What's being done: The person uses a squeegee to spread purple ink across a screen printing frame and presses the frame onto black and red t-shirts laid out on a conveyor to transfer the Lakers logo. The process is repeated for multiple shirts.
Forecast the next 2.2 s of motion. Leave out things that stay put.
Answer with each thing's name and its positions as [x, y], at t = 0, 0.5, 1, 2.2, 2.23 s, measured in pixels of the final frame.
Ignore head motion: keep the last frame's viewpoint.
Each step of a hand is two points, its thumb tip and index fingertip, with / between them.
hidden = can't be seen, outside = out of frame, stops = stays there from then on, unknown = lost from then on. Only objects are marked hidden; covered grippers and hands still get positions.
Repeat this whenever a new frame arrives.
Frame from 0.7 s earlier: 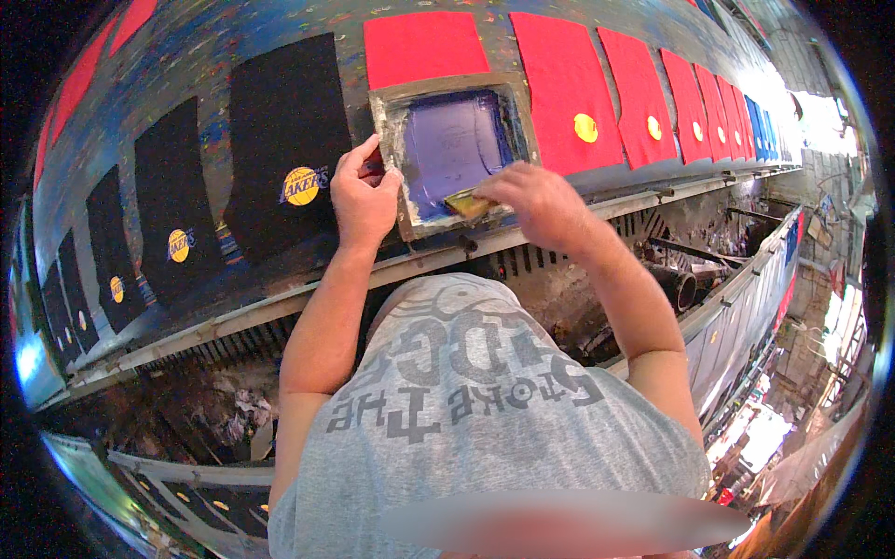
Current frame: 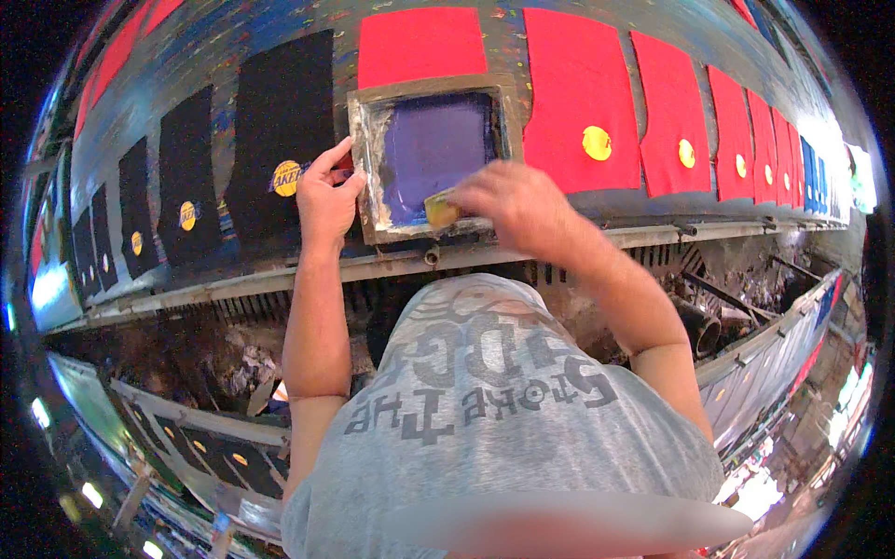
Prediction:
wooden screen printing frame: [436, 158] [436, 157] [437, 155] [420, 156] [412, 160]
yellow squeegee: [447, 208] [423, 153] [460, 199] [450, 232] [443, 236]
left hand: [366, 175]/[351, 140] [365, 170]/[352, 137] [363, 171]/[351, 140] [351, 198]/[320, 174] [343, 201]/[311, 178]
right hand: [480, 205]/[454, 193] [466, 146]/[430, 140] [487, 222]/[464, 203] [435, 54]/[454, 60] [440, 54]/[455, 59]

